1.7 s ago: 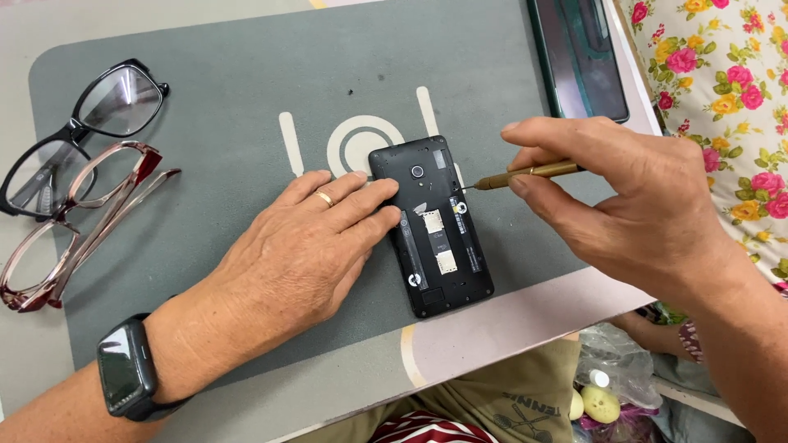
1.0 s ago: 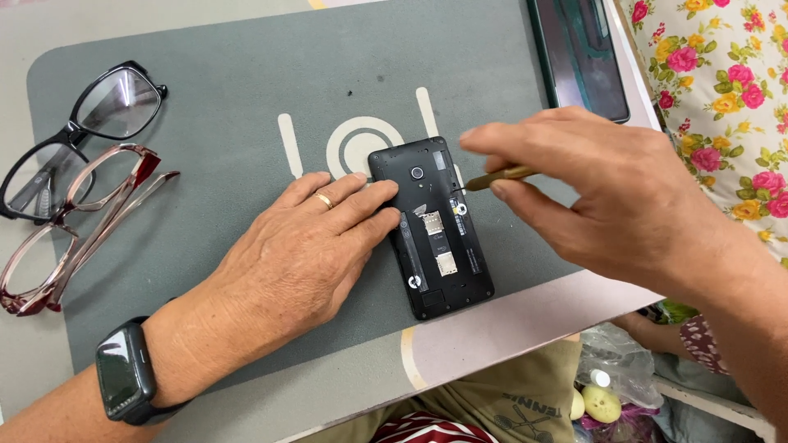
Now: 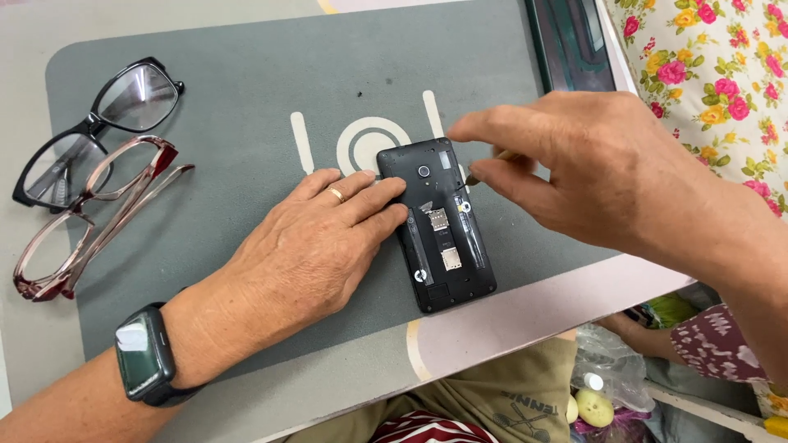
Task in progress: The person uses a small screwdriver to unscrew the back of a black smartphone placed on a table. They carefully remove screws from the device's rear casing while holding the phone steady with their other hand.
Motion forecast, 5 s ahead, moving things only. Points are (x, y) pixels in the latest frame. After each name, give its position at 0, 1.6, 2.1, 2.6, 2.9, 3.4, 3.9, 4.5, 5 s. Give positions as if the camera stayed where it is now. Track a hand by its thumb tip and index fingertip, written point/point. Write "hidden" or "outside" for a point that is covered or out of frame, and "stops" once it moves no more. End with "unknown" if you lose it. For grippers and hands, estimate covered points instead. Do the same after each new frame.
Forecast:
small brass screwdriver: (495, 164) hidden hidden (510, 155) (509, 158) (510, 168) (506, 164) (504, 171) (509, 155)
left hand: (381, 236)/(402, 211) (628, 418)/(620, 420) unknown
right hand: (479, 165)/(457, 132) (488, 136)/(458, 103) (501, 134)/(466, 111) (507, 138)/(468, 103) (495, 138)/(468, 105) (498, 156)/(457, 132) (484, 141)/(472, 134) (509, 164)/(450, 143) (489, 153)/(470, 126)

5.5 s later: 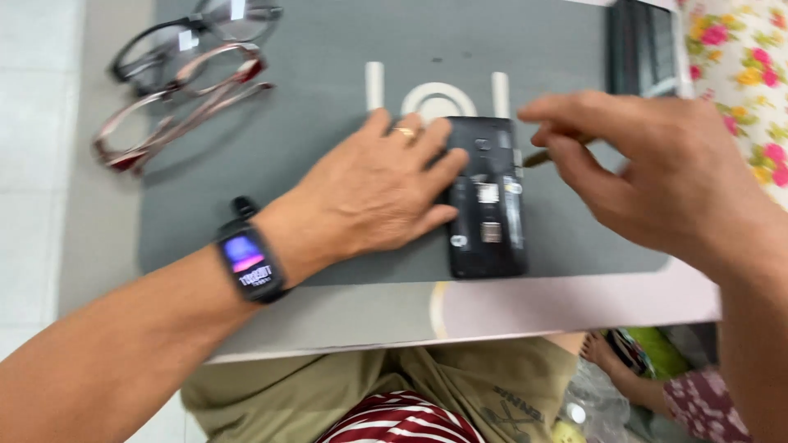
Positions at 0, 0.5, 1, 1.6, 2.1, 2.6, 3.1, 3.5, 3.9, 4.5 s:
small brass screwdriver: (560, 148) (559, 149) (564, 144) (571, 147) (574, 146) (577, 142) (567, 150) (569, 151) (570, 145) (574, 152)
right hand: (559, 132)/(532, 115) (555, 139)/(528, 111) (547, 138)/(526, 105) (574, 146)/(532, 113) (560, 138)/(533, 110) (557, 137)/(532, 109) (562, 149)/(526, 116) (562, 145)/(526, 111) (564, 140)/(533, 104) (562, 125)/(548, 116)

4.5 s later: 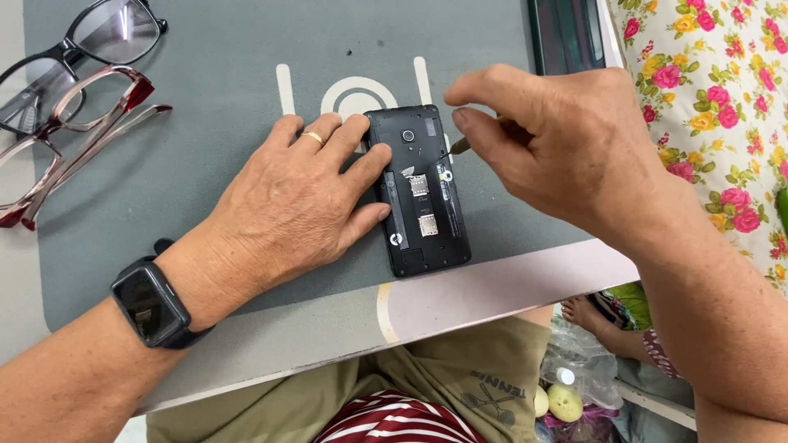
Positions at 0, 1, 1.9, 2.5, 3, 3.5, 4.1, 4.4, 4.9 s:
small brass screwdriver: (488, 132) (478, 132) (484, 119) (475, 122) (475, 127) (481, 126) (488, 125) (480, 124) (491, 111)
left hand: (384, 210)/(377, 151) (357, 163)/(373, 138) (355, 173)/(377, 136) (355, 177)/(375, 142) stops
right hand: (471, 106)/(455, 98) (480, 126)/(424, 105) (463, 92)/(442, 89) (497, 113)/(432, 107) (477, 117)/(441, 114) (476, 121)/(452, 107) (471, 121)/(458, 104) (474, 120)/(445, 106) (481, 112)/(450, 92)

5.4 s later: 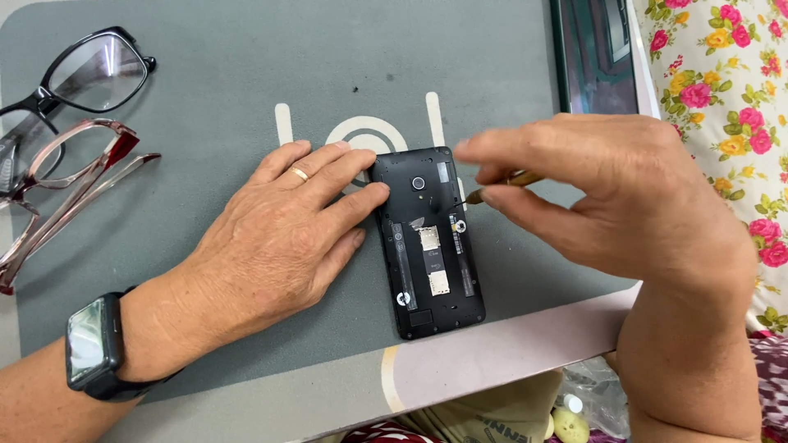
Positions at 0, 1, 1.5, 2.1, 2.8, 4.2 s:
small brass screwdriver: (512, 182) (506, 190) (514, 185) (511, 186) (494, 199) (517, 182)
right hand: (484, 184)/(468, 163) (492, 186)/(470, 160) (510, 162)/(469, 151) (516, 174)/(458, 159) (505, 186)/(455, 180) (487, 166)/(481, 140)

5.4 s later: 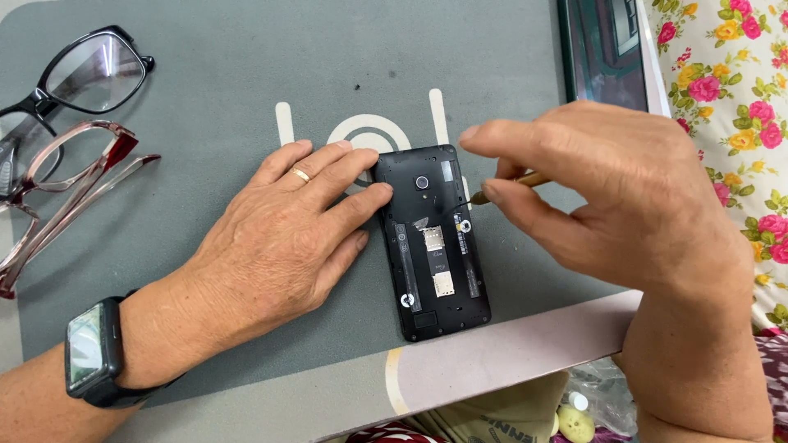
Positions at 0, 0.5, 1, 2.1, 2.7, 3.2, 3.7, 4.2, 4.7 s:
small brass screwdriver: (520, 183) (511, 189) hidden (515, 190) (546, 143) (494, 91) (455, 52) (441, 51) (434, 57)
left hand: (362, 237)/(384, 191) (362, 237)/(384, 192) (361, 236)/(383, 193) (361, 235)/(381, 194) (358, 233)/(380, 197) (342, 233)/(362, 203) stops
right hand: (494, 165)/(473, 149) (486, 180)/(463, 158) (517, 199)/(453, 197) (481, 178)/(477, 150) (508, 151)/(510, 80) unknown

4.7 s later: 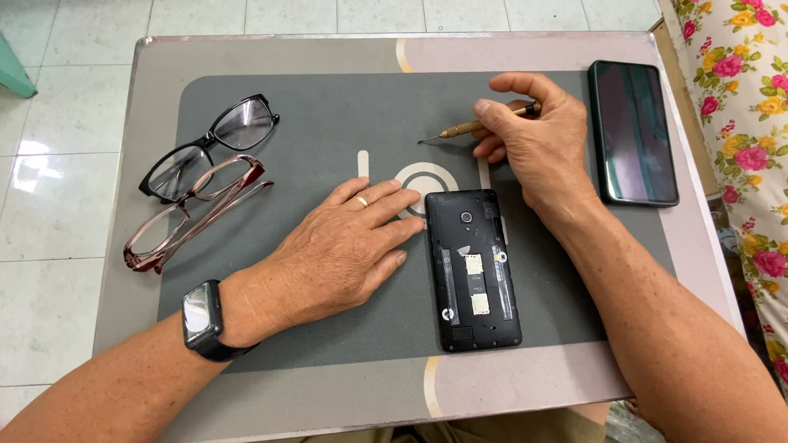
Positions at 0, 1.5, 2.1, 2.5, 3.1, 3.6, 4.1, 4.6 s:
small brass screwdriver: (485, 122) (545, 168) (512, 233) (504, 241) stops
right hand: (476, 102)/(487, 88) (537, 161)/(543, 117) (486, 230)/(495, 204) (476, 241)/(481, 221) (475, 239)/(477, 227) (472, 244)/(470, 227) (475, 237)/(477, 212) (477, 236)/(478, 214)

